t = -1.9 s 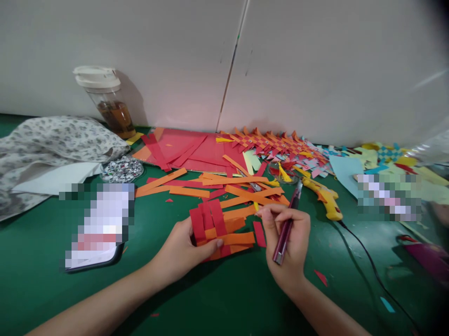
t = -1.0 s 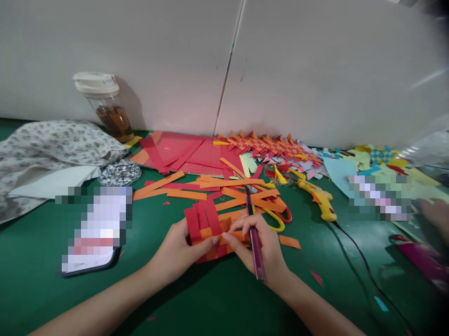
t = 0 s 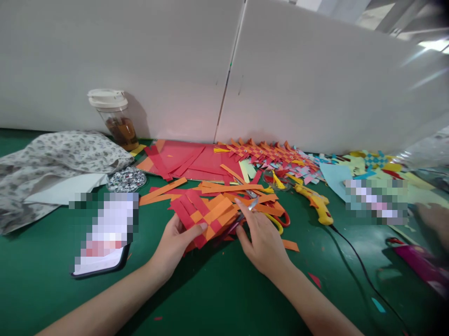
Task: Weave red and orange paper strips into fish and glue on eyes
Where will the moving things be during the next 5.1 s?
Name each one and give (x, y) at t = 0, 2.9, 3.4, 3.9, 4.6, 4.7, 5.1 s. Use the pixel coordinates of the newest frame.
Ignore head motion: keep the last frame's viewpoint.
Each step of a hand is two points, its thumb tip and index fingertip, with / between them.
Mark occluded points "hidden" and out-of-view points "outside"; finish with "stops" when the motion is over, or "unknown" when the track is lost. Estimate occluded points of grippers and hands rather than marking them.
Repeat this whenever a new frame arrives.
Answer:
red and orange woven paper piece: (207, 219) (186, 212) (191, 209) (191, 207) (240, 208) (247, 200) (241, 201)
purple craft knife: (239, 220) (199, 243) stops
long orange paper strip: hidden (225, 185) (225, 185) (266, 152) (261, 157) stops
left hand: (206, 221)/(201, 204) (248, 278)/(265, 255) (179, 213)/(176, 215) (182, 221)/(181, 223) (215, 223)/(224, 218) (199, 216)/(207, 216) (206, 224)/(213, 200)

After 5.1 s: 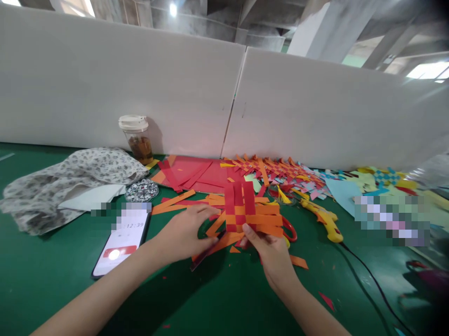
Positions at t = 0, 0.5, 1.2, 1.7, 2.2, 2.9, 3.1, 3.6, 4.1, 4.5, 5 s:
red and orange woven paper piece: (246, 213) (209, 201) (216, 205) (214, 209) (211, 208) (212, 208) (215, 208) (213, 213) stops
scissors with red and yellow handles: (288, 231) (264, 220) (285, 218) (305, 205) (249, 242) (254, 237) (254, 237) (250, 237) stops
left hand: (213, 234)/(220, 212) (207, 201)/(205, 204) (217, 213)/(215, 213) (216, 213)/(212, 213) (215, 215)/(209, 212) (221, 213)/(220, 210) (224, 213)/(223, 208) (225, 219)/(224, 213) stops
right hand: (244, 227)/(244, 241) (264, 226)/(260, 217) (287, 229)/(277, 221) (279, 217)/(293, 196) (242, 248)/(247, 212) (248, 240)/(252, 209) (246, 241)/(252, 208) (242, 242)/(250, 207) (240, 243)/(249, 208) stops

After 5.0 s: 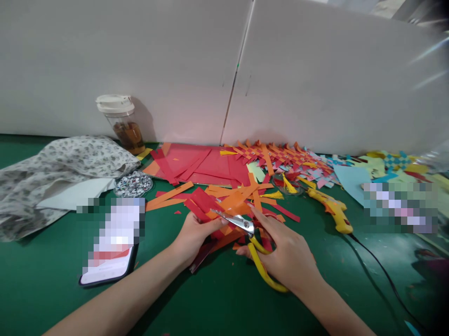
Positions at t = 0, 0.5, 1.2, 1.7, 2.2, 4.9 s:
scissors with red and yellow handles: (255, 237) (255, 236) (260, 240) (260, 237) (262, 236) (270, 228)
right hand: (243, 244)/(251, 205) (243, 246)/(251, 209) (248, 248)/(251, 211) (250, 244)/(252, 209) (253, 242)/(253, 208) unknown

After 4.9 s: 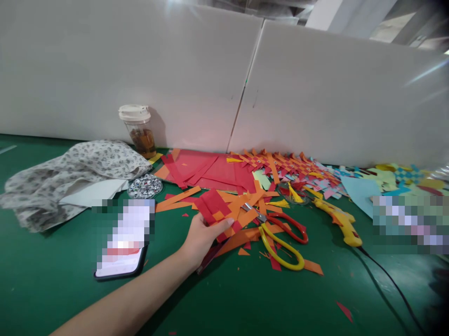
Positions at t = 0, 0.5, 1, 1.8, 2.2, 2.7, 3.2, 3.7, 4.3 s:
red and orange woven paper piece: (220, 212) (219, 213) (218, 213) (221, 217) (232, 228) (235, 230) (230, 226) (231, 227) (242, 223)
left hand: (233, 218)/(230, 211) (233, 219)/(229, 212) (233, 219)/(230, 212) (238, 221)/(235, 213) (246, 235)/(245, 227) (247, 240)/(246, 232) (245, 234)/(244, 222) (240, 226)/(242, 223) (248, 241)/(247, 225)

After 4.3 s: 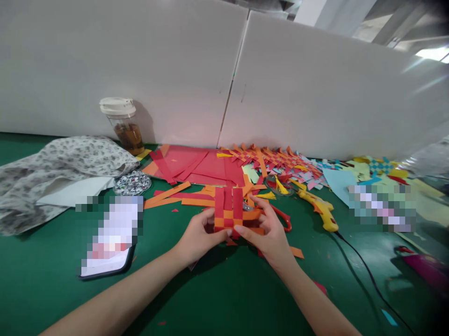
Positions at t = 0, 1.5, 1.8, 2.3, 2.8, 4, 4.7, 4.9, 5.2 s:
red and orange woven paper piece: (229, 215) (228, 212) (228, 214) (228, 213) (238, 243) (223, 212) (224, 214) (219, 209) (208, 200)
scissors with red and yellow handles: (265, 216) (265, 216) (265, 216) (265, 216) (265, 216) (265, 216) (265, 216) (259, 223) (260, 222)
left hand: (234, 231)/(235, 216) (229, 219)/(224, 215) (229, 220)/(223, 215) (217, 206)/(219, 212) (235, 231)/(241, 239) (218, 208)/(215, 214) (218, 209)/(216, 214) (212, 204)/(210, 209) (204, 198)/(199, 204)
right hand: (239, 225)/(250, 196) (254, 211)/(260, 199) (261, 206)/(267, 201) (268, 214)/(266, 204) (242, 222)/(242, 224) (287, 200)/(296, 190) (284, 199)/(291, 194) (266, 212)/(272, 207) (277, 230)/(269, 216)

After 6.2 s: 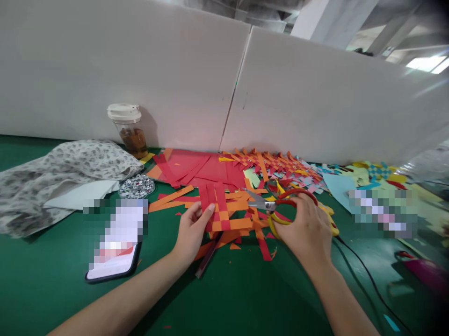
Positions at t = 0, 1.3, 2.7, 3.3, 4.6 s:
red and orange woven paper piece: (218, 210) hidden (226, 219) stops
scissors with red and yellow handles: (279, 206) (291, 205) (254, 228) (259, 231) (259, 233)
right hand: (271, 213)/(286, 199) (281, 207)/(296, 197) (252, 231)/(257, 213) (251, 234)/(254, 215) (250, 240)/(252, 220)

